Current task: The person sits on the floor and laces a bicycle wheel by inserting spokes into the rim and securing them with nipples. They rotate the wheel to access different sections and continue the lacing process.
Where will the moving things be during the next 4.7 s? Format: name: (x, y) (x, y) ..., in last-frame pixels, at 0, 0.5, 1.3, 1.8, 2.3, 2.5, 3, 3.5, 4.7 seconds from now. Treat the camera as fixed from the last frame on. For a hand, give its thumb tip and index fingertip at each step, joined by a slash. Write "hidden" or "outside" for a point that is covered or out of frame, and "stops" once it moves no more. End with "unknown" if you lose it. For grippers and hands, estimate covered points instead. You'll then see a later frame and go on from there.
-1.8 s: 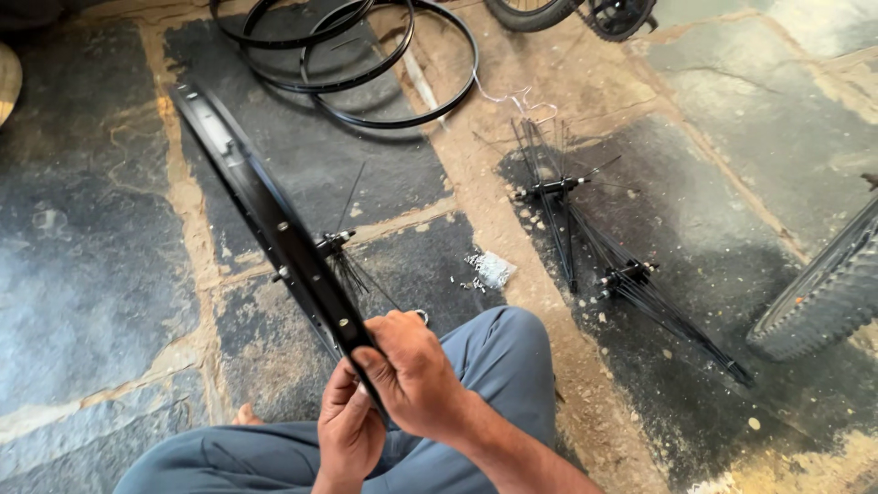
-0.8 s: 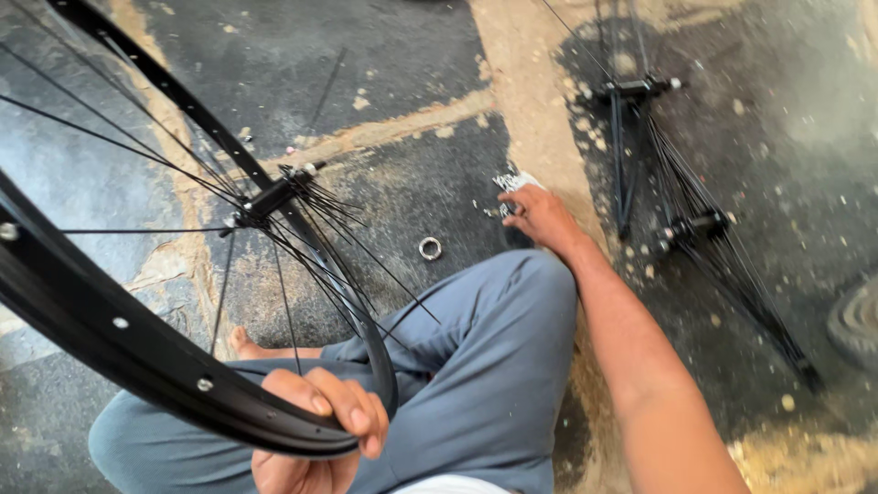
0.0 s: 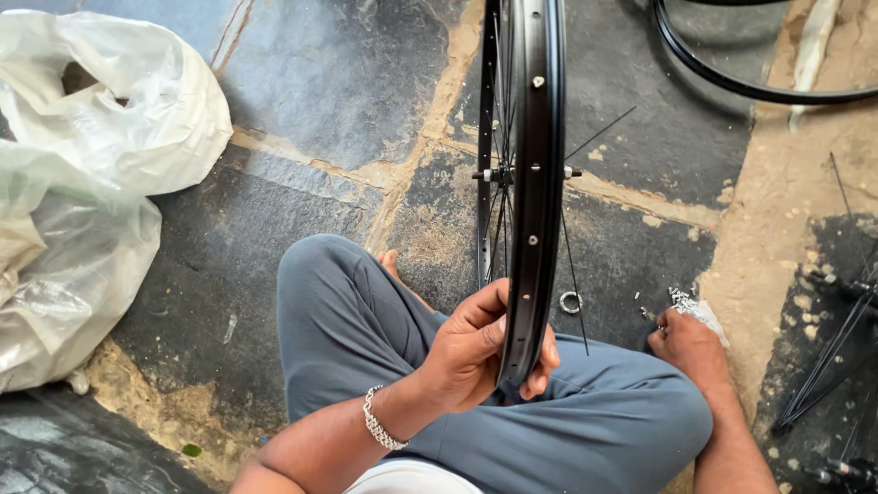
black bicycle wheel with hub and spokes: (521, 174) (518, 181) (515, 194) (520, 206) (531, 204) (532, 204) (537, 205) (529, 207) (512, 211)
small silver spoke nipple: hidden hidden hidden (629, 384) (588, 358) (584, 356) hidden hidden hidden
left hand: (502, 312)/(521, 316) (507, 313)/(523, 319) (535, 316)/(554, 328) (550, 324)/(570, 334) (566, 326)/(580, 332) (569, 327)/(582, 329) (575, 327)/(588, 329) (572, 329)/(585, 331) (564, 320)/(592, 348)
right hand: (651, 324)/(657, 314) (753, 371)/(743, 374) (774, 394)/(778, 381) (632, 403)/(638, 379) (586, 376)/(606, 358) (585, 371)/(604, 356) (596, 369)/(611, 357) (588, 367)/(610, 360) (571, 380)/(590, 369)

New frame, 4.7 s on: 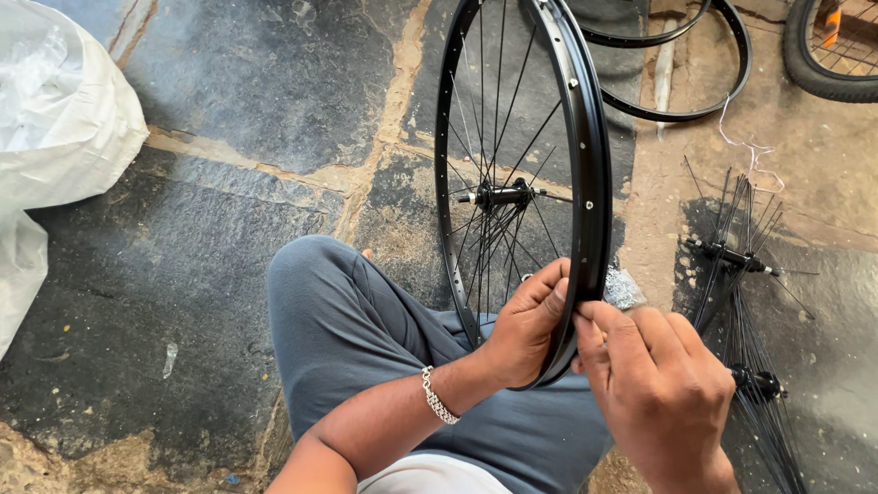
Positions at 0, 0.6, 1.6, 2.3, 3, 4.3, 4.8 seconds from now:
small silver spoke nipple: hidden hidden hidden (554, 292) (581, 284) (588, 282) (592, 283)
left hand: (563, 279)/(586, 297) (556, 285)/(572, 297) (544, 275)/(563, 278) (536, 271)/(563, 275) (562, 269)/(580, 274) (564, 264)/(587, 277) (575, 260)/(599, 280)
right hand: (585, 319)/(599, 307) (578, 320)/(595, 313) (571, 311)/(580, 301) (555, 323)/(572, 316) (542, 413)/(559, 401) (619, 375)/(611, 360) (678, 336)/(654, 317)

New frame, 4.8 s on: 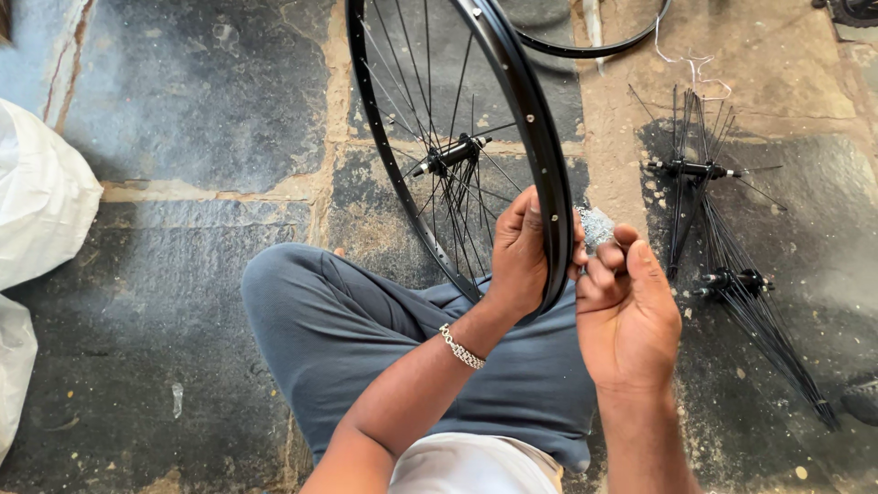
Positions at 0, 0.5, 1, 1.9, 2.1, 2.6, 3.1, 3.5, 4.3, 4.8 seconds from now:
black bicycle wheel with hub and spokes: (456, 154) (455, 153) (463, 148) (482, 147) stops
small silver spoke nipple: (554, 217) (565, 213) (573, 207) (588, 148) (592, 147) (571, 151) (562, 153) (552, 154) (558, 155) (563, 154)
left hand: (533, 199)/(561, 213) (541, 188)/(572, 209) (549, 187)/(577, 211) (552, 250)/(551, 222) (567, 255)/(566, 227) (557, 232)/(568, 247) (542, 225)/(560, 237) stops
right hand: (645, 245)/(620, 234) (553, 283)/(580, 247) (535, 298)/(568, 270) (558, 273)/(577, 242) (560, 274)/(579, 241) (551, 280)/(583, 225) (576, 358)/(566, 328) (527, 394)/(511, 395) (571, 261)/(580, 252) (561, 254)/(573, 244)

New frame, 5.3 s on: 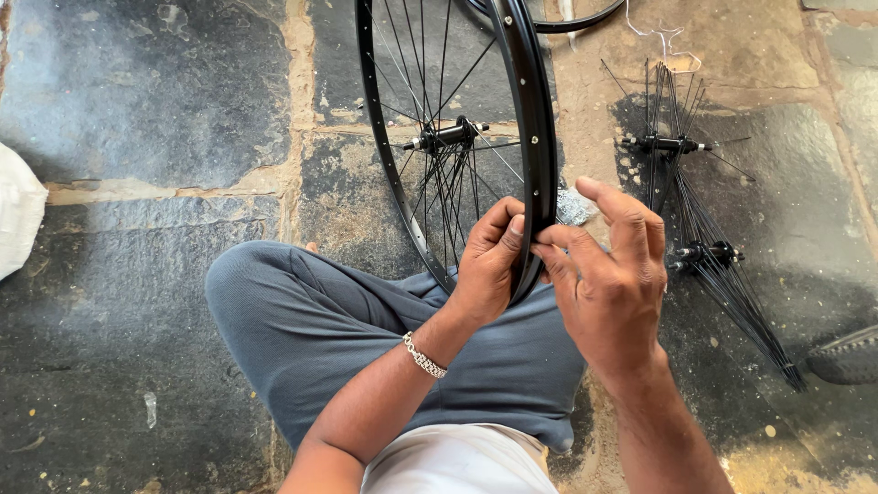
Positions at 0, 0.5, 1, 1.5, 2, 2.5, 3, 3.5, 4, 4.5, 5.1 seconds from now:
black bicycle wheel with hub and spokes: (451, 136) (450, 137) (449, 136) (446, 136) (446, 137) (446, 137) (447, 136) (419, 138) stops
small silver spoke nipple: (534, 139) (533, 142) (533, 142) (534, 141) (531, 143) (534, 141) (531, 134) (501, 143) (501, 152) stops
left hand: (517, 216)/(534, 227) (517, 220)/(535, 227) (520, 221)/(536, 227) (520, 214)/(539, 230) (520, 223)/(533, 230) (515, 217)/(533, 224) (510, 224)/(527, 225) (509, 222)/(536, 211) (500, 221)/(530, 226) (502, 234)/(523, 224) (499, 231)/(515, 231)
right hand: (534, 246)/(547, 232) (532, 248)/(544, 235) (540, 252)/(545, 234) (538, 242)/(545, 234) (537, 248)/(537, 240) (537, 241)/(541, 237) (521, 242)/(532, 229) (527, 246)/(526, 235) (523, 252)/(523, 246) (520, 253)/(524, 238) (517, 255)/(525, 240)

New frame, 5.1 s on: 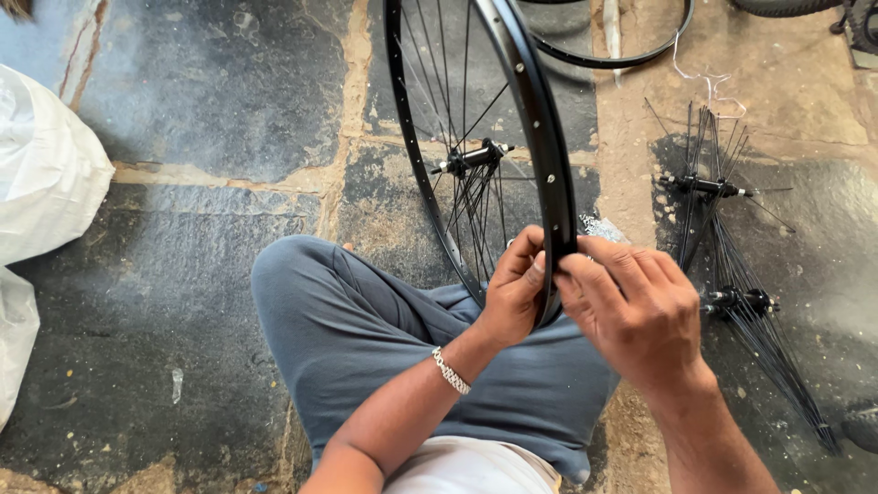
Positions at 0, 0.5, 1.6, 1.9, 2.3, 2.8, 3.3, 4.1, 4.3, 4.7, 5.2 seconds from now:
black bicycle wheel with hub and spokes: (476, 159) (479, 158) (479, 158) (478, 158) (477, 158) (477, 158) (481, 158) (486, 155) (484, 157) (490, 157) (504, 155)
left hand: (542, 251)/(558, 253) (541, 243)/(568, 249) (539, 258)/(555, 251) (541, 255)/(559, 259) (538, 253)/(563, 248) (542, 252)/(563, 254) (543, 248)/(559, 251) (538, 244)/(558, 252) (537, 237)/(565, 259) (552, 240)/(572, 256) (521, 231)/(515, 211)
right hand: (560, 276)/(571, 262) (564, 275)/(570, 259) (560, 275)/(571, 259) (564, 280)/(567, 260) (558, 280)/(567, 264) (560, 279)/(566, 261) (565, 274)/(580, 262) (551, 307)/(588, 276) (539, 328)/(571, 295) (520, 340)/(555, 309) (544, 310)/(568, 278)

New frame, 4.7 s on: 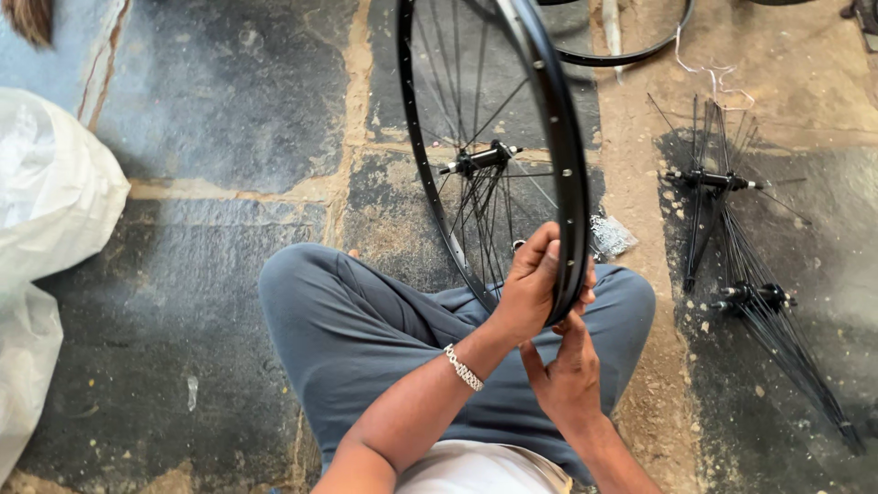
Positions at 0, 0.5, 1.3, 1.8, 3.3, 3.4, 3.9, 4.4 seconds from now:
black bicycle wheel with hub and spokes: (487, 159) (502, 158) (511, 157) (520, 159) (489, 161) (485, 161) (495, 149) (500, 132)
left hand: (553, 240)/(574, 255) (523, 232)/(517, 212) (528, 212)/(522, 215) (523, 230)/(505, 235) (528, 254)/(538, 264) (512, 255)/(527, 260) (501, 274)/(522, 282) (502, 266)/(524, 268)
right hand: (527, 341)/(560, 310) (549, 311)/(571, 278) (546, 291)/(560, 259) (543, 299)/(548, 296) (514, 306)/(538, 263) (515, 325)/(541, 275) (588, 234)/(580, 223) (565, 238)/(568, 236)

